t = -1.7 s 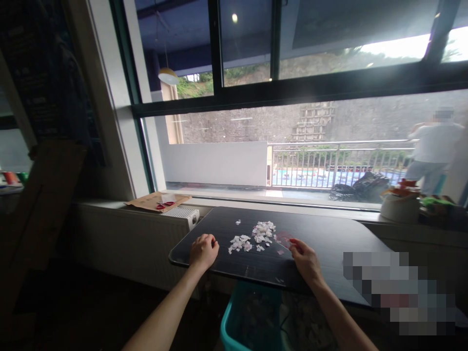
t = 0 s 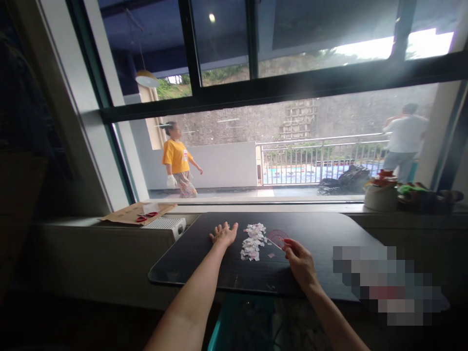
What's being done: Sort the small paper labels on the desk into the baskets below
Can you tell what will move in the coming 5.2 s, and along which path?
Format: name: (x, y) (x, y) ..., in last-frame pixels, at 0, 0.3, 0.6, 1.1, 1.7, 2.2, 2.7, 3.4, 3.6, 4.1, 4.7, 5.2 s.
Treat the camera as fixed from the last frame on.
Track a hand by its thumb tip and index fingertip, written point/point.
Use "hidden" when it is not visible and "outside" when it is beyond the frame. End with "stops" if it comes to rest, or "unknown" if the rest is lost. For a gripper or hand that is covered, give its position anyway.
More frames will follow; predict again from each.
pink transparent protractor: (277, 239) (277, 239) (278, 238) (276, 242) (278, 243) (265, 261) (279, 264) (302, 279) (299, 278) (283, 259) (273, 255) (292, 261)
small white paper label: hidden hidden hidden hidden hidden (267, 274) (267, 274) (290, 292) (292, 293) hidden hidden hidden
small white paper label: hidden hidden hidden hidden hidden hidden hidden hidden hidden hidden (270, 268) (282, 273)
left hand: (236, 222)/(227, 222) (258, 223)/(249, 220) (275, 239)/(269, 229) (251, 245)/(248, 233) (268, 281)/(267, 258) (220, 252)/(217, 245) (221, 251)/(218, 247) (219, 251)/(217, 247) (217, 251)/(215, 243) (216, 251)/(214, 244) (214, 251)/(213, 247) (215, 252)/(213, 252)
right hand: (284, 244)/(283, 240) (285, 244)/(283, 240) (285, 244)/(283, 240) (284, 246)/(282, 242) (285, 247)/(282, 242) (276, 262)/(271, 258) (288, 264)/(282, 261) (313, 278)/(307, 272) (314, 279)/(307, 273) (295, 264)/(289, 257) (285, 260)/(279, 254) (302, 264)/(297, 258)

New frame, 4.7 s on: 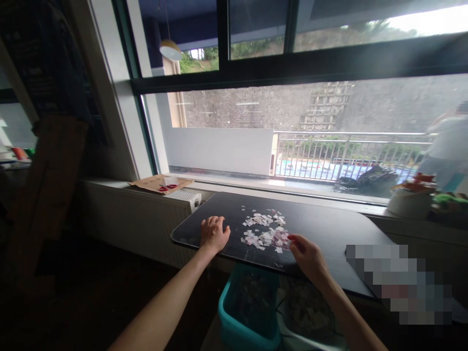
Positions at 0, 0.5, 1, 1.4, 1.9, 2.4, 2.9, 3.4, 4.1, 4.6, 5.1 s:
pink transparent protractor: (283, 239) (302, 247) (309, 256) (313, 265) (313, 263) (315, 266) (276, 239) stops
small white paper label: (279, 250) (291, 256) (299, 269) (307, 277) hidden hidden hidden hidden hidden hidden hidden
left hand: (227, 226)/(226, 222) (228, 227)/(226, 226) (228, 227)/(225, 227) (228, 227)/(225, 228) (232, 225)/(228, 214) (233, 226)/(229, 216) (250, 241)/(249, 234) (249, 240)/(252, 238) (243, 231)/(243, 233) (246, 233)/(244, 228) (245, 234)/(245, 234)
right hand: (295, 245)/(289, 239) (312, 251)/(307, 245) (320, 258)/(314, 253) (325, 266)/(318, 260) (326, 268)/(319, 261) (329, 271)/(321, 263) (288, 242)/(282, 238) stops

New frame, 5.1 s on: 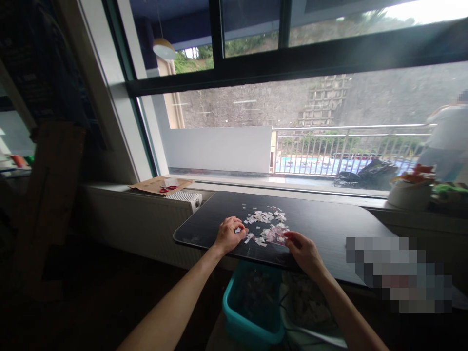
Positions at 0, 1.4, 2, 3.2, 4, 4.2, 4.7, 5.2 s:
pink transparent protractor: (276, 235) (271, 235) (282, 243) (300, 246) (306, 248) (312, 246) (320, 256) (329, 266)
small white paper label: hidden (271, 247) (273, 250) (288, 252) (298, 257) (302, 257) (309, 265) (310, 273)
right hand: (287, 240)/(283, 236) (285, 241)/(280, 237) (293, 242)/(288, 238) (312, 246)/(307, 244) (317, 249)/(313, 245) (325, 252)/(320, 246) (334, 261)/(330, 255) (343, 270)/(337, 264)

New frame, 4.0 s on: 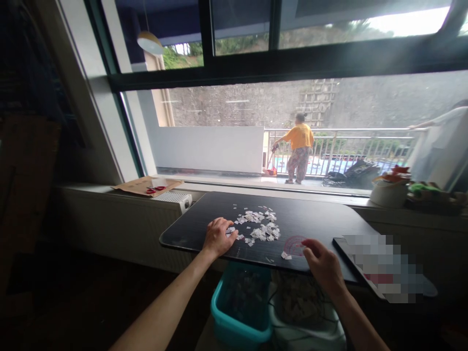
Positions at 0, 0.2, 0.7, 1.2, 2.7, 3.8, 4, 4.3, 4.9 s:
pink transparent protractor: (295, 247) (300, 245) (307, 254) (315, 263) (271, 235) (269, 248) (271, 243) (268, 248) (265, 250)
small white paper label: (287, 255) (291, 255) (297, 263) (298, 271) hidden hidden hidden hidden hidden
right hand: (305, 248)/(301, 244) (312, 250)/(308, 244) (320, 258)/(316, 252) (328, 267)/(323, 261) (282, 240)/(278, 236) (280, 247)/(276, 244) (280, 246)/(277, 242) (279, 249)/(274, 246) (277, 251)/(273, 249)

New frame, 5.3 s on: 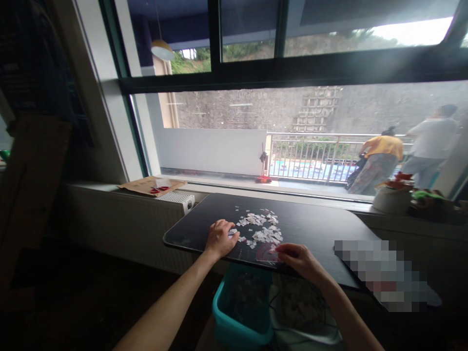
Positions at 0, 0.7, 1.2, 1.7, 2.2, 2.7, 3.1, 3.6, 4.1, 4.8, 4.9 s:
pink transparent protractor: (266, 253) (264, 239) (266, 245) (265, 244) (261, 246) (258, 255) (265, 238) (268, 241) (269, 244) (291, 251) (293, 253)
small white paper label: hidden hidden hidden hidden hidden hidden hidden hidden (273, 249) (283, 261) (285, 262)
right hand: (279, 255)/(275, 253) (273, 245)/(271, 242) (274, 246)/(272, 245) (274, 247)/(271, 247) (270, 248)/(268, 248) (268, 256)/(265, 256) (274, 242)/(272, 241) (275, 245)/(273, 244) (279, 247)/(275, 247) (302, 254)/(299, 254) (304, 256)/(301, 256)

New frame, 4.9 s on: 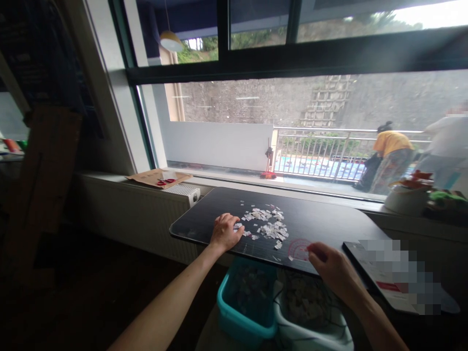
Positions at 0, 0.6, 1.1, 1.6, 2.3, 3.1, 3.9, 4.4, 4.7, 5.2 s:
pink transparent protractor: (300, 250) (310, 253) (301, 243) (290, 234) (289, 235) (288, 235) (288, 235) (290, 238) stops
small white paper label: (291, 257) (304, 268) hidden hidden hidden hidden hidden hidden hidden hidden
left hand: (242, 226)/(241, 223) (241, 226)/(241, 222) (241, 226)/(241, 223) (242, 227)/(241, 225) (262, 224)/(262, 226) (265, 227)/(263, 227) (269, 222)/(269, 225) (230, 221)/(231, 220) (227, 219)/(227, 216) (254, 234)/(259, 228)
right hand: (311, 253)/(308, 253) (320, 258)/(313, 249) (316, 251)/(310, 243) (298, 237)/(295, 232) (298, 238)/(294, 234) (298, 239)/(294, 235) (298, 239)/(294, 235) (301, 241)/(295, 237) (304, 240)/(299, 238) (303, 240)/(298, 238)

